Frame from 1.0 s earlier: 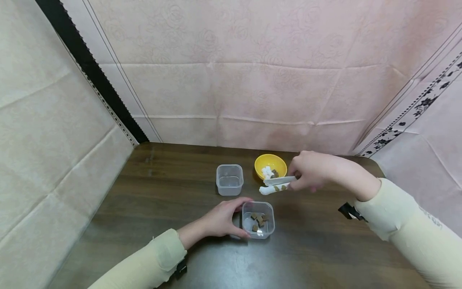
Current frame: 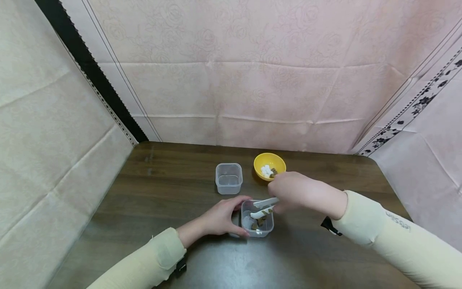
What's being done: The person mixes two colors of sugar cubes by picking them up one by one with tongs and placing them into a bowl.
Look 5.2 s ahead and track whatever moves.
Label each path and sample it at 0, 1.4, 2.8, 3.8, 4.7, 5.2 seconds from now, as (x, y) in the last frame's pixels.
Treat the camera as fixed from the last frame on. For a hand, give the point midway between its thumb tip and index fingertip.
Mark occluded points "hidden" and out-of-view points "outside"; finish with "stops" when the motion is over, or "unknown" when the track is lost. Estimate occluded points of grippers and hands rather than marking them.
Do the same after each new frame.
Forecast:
small white tongs: (268, 206) (263, 211) (263, 211) (264, 206) (257, 214) (261, 211)
right hand: (277, 205) (269, 211) (268, 211) (275, 209) (264, 212) (268, 212)

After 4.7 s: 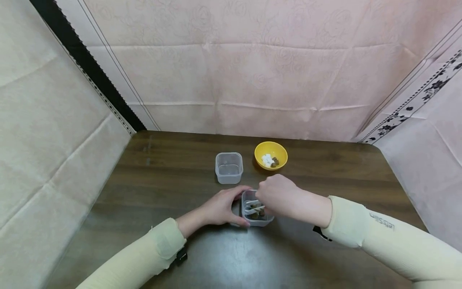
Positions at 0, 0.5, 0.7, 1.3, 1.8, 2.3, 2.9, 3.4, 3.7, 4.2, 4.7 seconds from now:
small white tongs: (258, 206) (262, 202) (264, 203) (261, 201) (261, 202) (263, 202) (261, 202) (259, 203) (263, 199) (269, 194) (276, 179)
brown sugar cube: hidden hidden hidden hidden hidden hidden hidden hidden (253, 200) (257, 194) (263, 179)
right hand: (265, 204) (269, 204) (271, 203) (268, 201) (268, 202) (269, 203) (266, 204) (265, 202) (269, 201) (282, 197) (291, 183)

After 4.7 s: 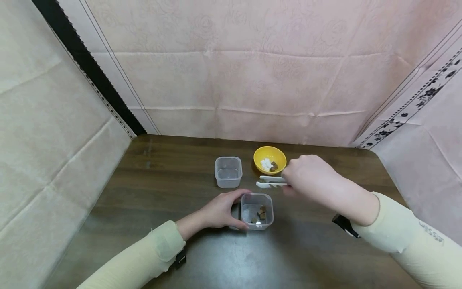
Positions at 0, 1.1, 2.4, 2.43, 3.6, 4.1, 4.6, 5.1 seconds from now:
small white tongs: (275, 182) (282, 157) (282, 154) (282, 154) (283, 184) (271, 201) (264, 209) (264, 211)
brown sugar cube: (262, 181) (274, 158) hidden hidden hidden hidden hidden hidden
right hand: (290, 186) (289, 157) (287, 156) (288, 156) (294, 189) (283, 202) (273, 208) (272, 210)

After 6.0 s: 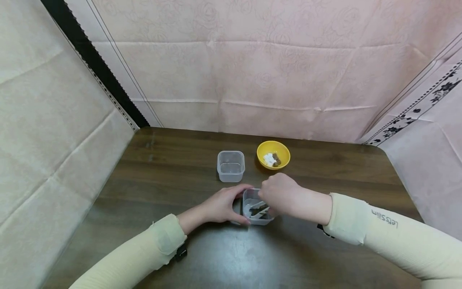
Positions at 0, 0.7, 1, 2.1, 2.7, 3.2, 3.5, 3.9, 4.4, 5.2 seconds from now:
small white tongs: (263, 208) (262, 207) (263, 204) (273, 187) (277, 180) (283, 166) (287, 159) (289, 154) (287, 154) (291, 152)
brown sugar cube: hidden (252, 210) (253, 207) (260, 187) (262, 181) (269, 166) (273, 160) (277, 155) (278, 155) hidden
right hand: (269, 206) (268, 204) (272, 203) (288, 189) (294, 184) (298, 169) (299, 162) (298, 156) (295, 154) (299, 155)

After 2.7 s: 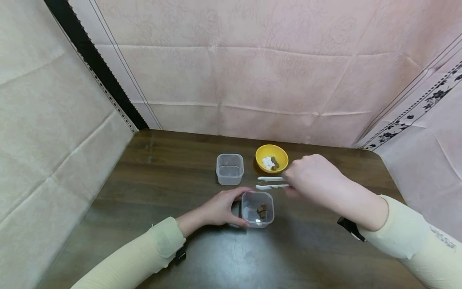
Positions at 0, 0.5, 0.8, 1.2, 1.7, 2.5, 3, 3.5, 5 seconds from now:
small white tongs: (276, 182) (282, 169) (286, 161) (288, 157) (286, 157) (289, 155) (289, 170) (283, 191) (265, 204)
brown sugar cube: (261, 183) (268, 169) (272, 162) (276, 158) (277, 158) hidden hidden hidden hidden
right hand: (293, 186) (296, 172) (298, 165) (296, 159) (293, 158) (297, 158) (299, 175) (293, 195) (274, 201)

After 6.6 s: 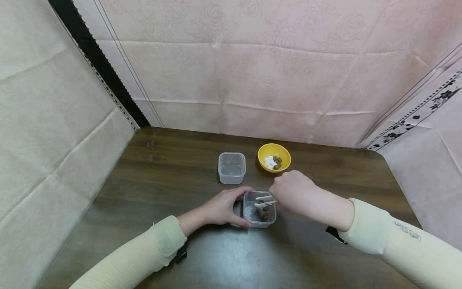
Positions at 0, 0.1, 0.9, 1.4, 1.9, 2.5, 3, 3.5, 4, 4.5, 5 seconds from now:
small white tongs: (268, 201) (269, 199) (273, 199) (273, 199) (274, 201) (279, 186) (288, 165) (291, 158) (290, 158) (291, 160) (296, 158)
brown sugar cube: (259, 202) (261, 201) (262, 200) (262, 200) (262, 201) (265, 186) (275, 164) (279, 158) (279, 158) (279, 160) hidden
right hand: (280, 201) (282, 200) (286, 200) (288, 201) (289, 202) (296, 191) (300, 170) (301, 161) (299, 161) (298, 162) (306, 162)

